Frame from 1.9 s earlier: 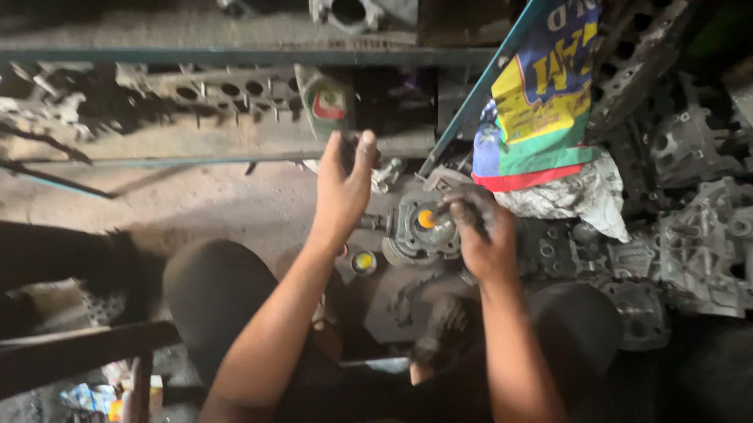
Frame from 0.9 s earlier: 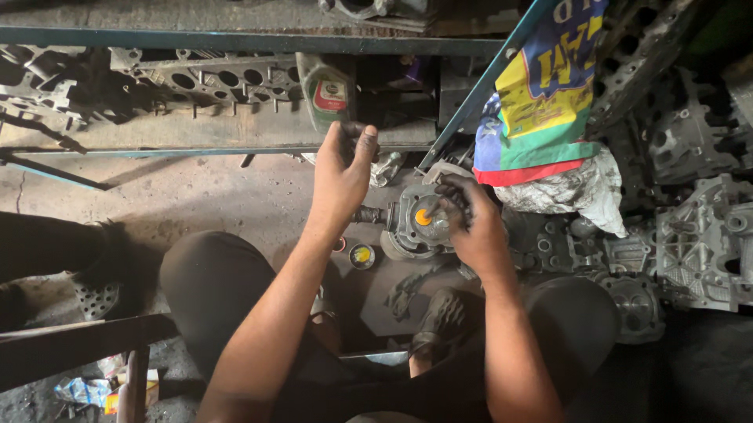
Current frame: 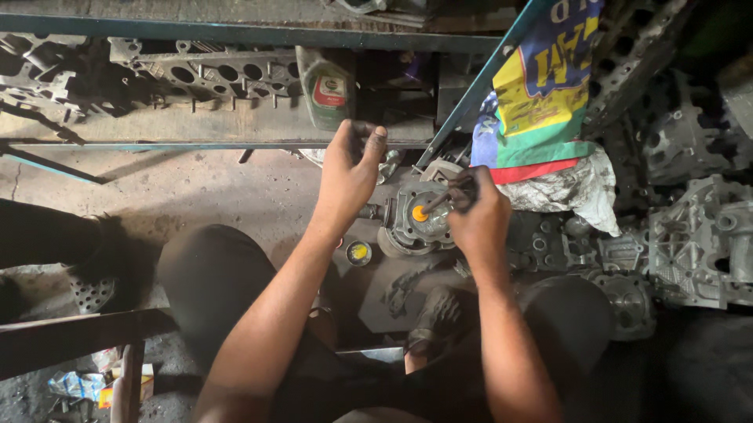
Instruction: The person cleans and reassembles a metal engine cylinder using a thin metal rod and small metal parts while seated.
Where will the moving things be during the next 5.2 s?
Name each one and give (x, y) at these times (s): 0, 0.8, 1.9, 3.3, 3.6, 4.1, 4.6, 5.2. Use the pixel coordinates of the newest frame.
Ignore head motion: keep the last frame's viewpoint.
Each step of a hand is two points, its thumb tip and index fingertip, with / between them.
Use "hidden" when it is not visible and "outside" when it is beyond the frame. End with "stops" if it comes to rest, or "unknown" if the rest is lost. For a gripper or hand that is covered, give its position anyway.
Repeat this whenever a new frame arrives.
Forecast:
thin rod with orange suction cup (valve lapping stick): (439, 201) (443, 204) (445, 223) (445, 234) (444, 235) (445, 234) (443, 234) (449, 230)
left hand: (383, 131)/(378, 137) (287, 104)/(345, 107) (309, 128)/(336, 138) (193, 13)/(182, 12) (197, 26)/(185, 15) (187, 18)/(176, 10) outside/(183, 6) (208, 19)/outside
right hand: (458, 198)/(461, 182) (456, 192)/(473, 168) (460, 213)/(466, 195) (460, 221)/(463, 208) stops

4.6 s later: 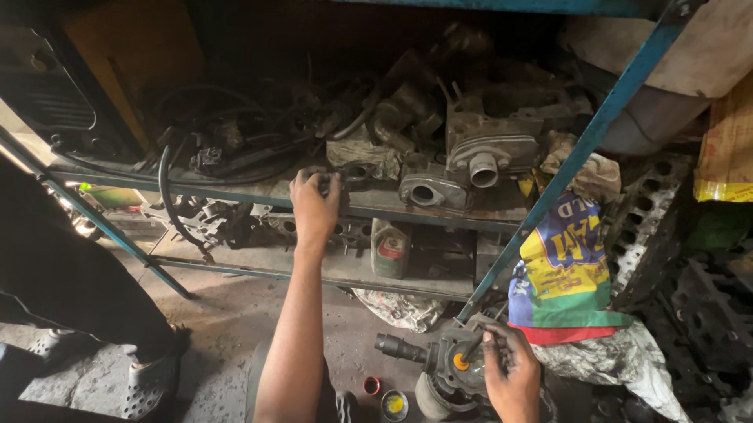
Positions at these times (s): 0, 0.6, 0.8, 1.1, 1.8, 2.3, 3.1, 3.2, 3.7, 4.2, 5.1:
thin rod with orange suction cup (valve lapping stick): (475, 345) (480, 343) (474, 346) (475, 341) (487, 330) (484, 319) (480, 318) (497, 306) (488, 306) (475, 301) (478, 330)
left hand: (337, 177)/(330, 180) (342, 187)/(332, 170) (343, 187)/(334, 170) (344, 186)/(334, 168) (391, 236)/(387, 215) (426, 295)/(424, 278) (471, 314)/(461, 285) (490, 309)/(480, 276) (496, 292)/(494, 261) (460, 266)/(498, 254) (391, 317)/(397, 319)
right hand: (486, 336)/(489, 327) (487, 335)/(489, 325) (485, 335)/(488, 325) (488, 334)/(490, 322) (488, 325)/(489, 315) (494, 310)/(487, 306) (513, 283)/(486, 291) (511, 288)/(482, 285) (514, 285)/(507, 275) (495, 298)/(485, 284) (504, 285)/(500, 304)

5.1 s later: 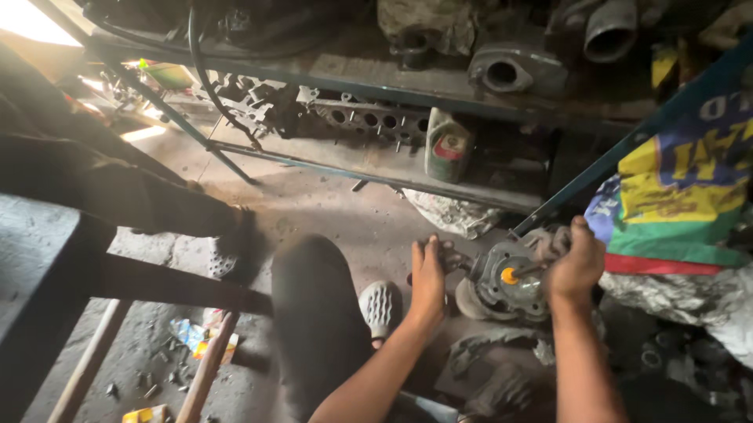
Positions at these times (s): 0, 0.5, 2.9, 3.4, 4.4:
thin rod with orange suction cup (valve lapping stick): (533, 269) (522, 270) (530, 263) (525, 266) (546, 253)
left hand: (433, 243)/(440, 245) (440, 250)/(444, 252) (483, 345)/(485, 335) (507, 417)/(510, 417) (537, 234)/(545, 206)
right hand: (579, 222)/(569, 244) (563, 223)/(550, 256) (563, 210)/(556, 234) (537, 229)/(538, 252) (575, 222)/(541, 213)

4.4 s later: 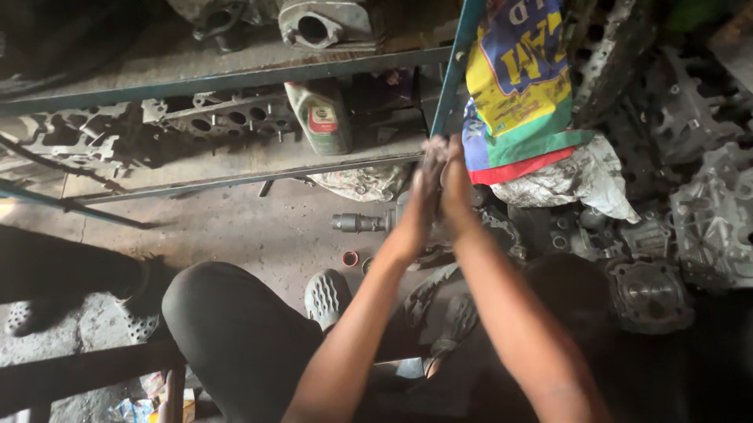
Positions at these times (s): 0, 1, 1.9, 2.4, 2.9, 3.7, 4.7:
thin rod with orange suction cup (valve lapping stick): (438, 182) (424, 179) (423, 186) (428, 195) (431, 177) (426, 196) (416, 180)
left hand: (415, 169)/(420, 138) (406, 131)/(428, 114) (354, 219)/(346, 189) (307, 211)/(316, 199) (401, 135)/(418, 107) (393, 219)/(386, 189) (373, 269)/(361, 251)
right hand: (454, 144)/(426, 145) (435, 176)/(432, 163) (470, 116)/(447, 112) (449, 145)/(442, 172) (443, 151)/(433, 146) (484, 123)/(485, 112) (423, 148)/(419, 156)

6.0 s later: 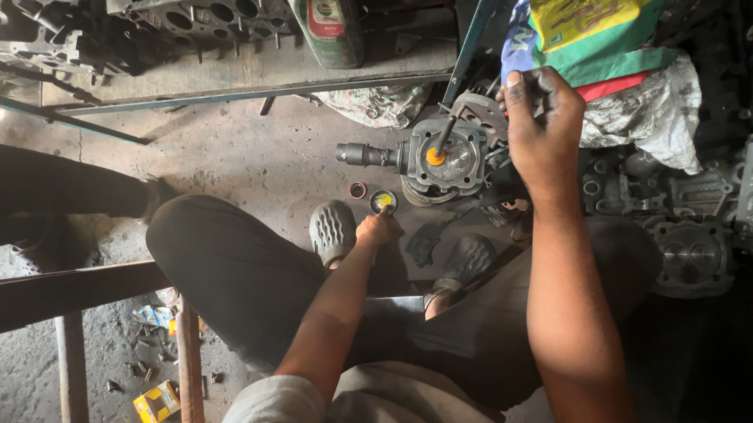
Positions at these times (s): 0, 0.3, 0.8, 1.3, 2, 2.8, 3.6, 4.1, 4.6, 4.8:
left hand: (401, 236)/(387, 205) (392, 234)/(389, 206) (393, 227)/(389, 206) (407, 229)/(390, 210) (404, 227)/(387, 214) (402, 224)/(389, 210) (405, 229)/(398, 212) (406, 226)/(395, 204) (414, 237)/(421, 221) (406, 220)/(426, 200)
right hand: (509, 76)/(505, 93) (509, 77)/(504, 91) (507, 76)/(503, 94) (505, 80)/(503, 94) (504, 81)/(503, 97) (502, 80)/(504, 100) (496, 82)/(499, 100) (496, 83)/(498, 101) (456, 123)/(453, 113) (453, 124)/(448, 116)

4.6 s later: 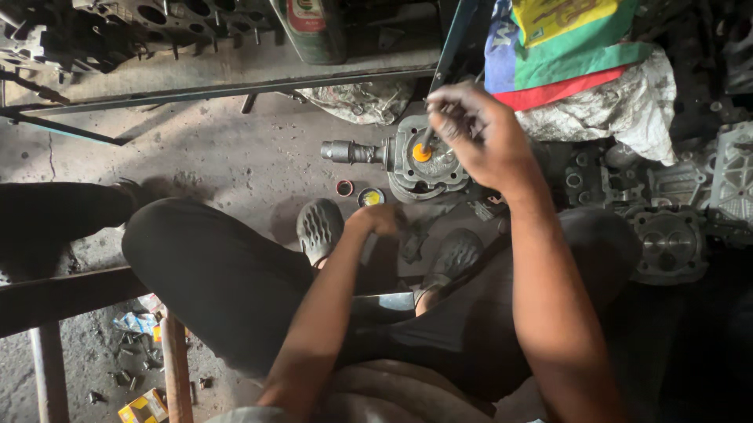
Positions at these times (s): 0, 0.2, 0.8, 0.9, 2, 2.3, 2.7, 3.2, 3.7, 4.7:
thin rod with orange suction cup (valve lapping stick): (429, 132) (430, 132) (419, 127) (416, 126) (422, 131) (422, 122) (420, 129) (448, 120) (419, 137) (425, 127)
left hand: (400, 233)/(406, 217) (391, 217)/(410, 196) (393, 187)/(399, 149) (393, 187)/(399, 150) (387, 184)/(401, 150) (392, 188)/(402, 144) (394, 189)/(401, 144) (396, 190)/(401, 146) (377, 187)/(395, 141) (386, 184)/(401, 148)
right hand: (436, 118)/(433, 108) (433, 119)/(428, 111) (423, 109)/(415, 110) (420, 116)/(414, 114) (428, 109)/(428, 104) (429, 118)/(423, 112) (421, 116)/(421, 110) (489, 82)/(495, 65) (410, 121)/(425, 111) (432, 106)/(434, 99)

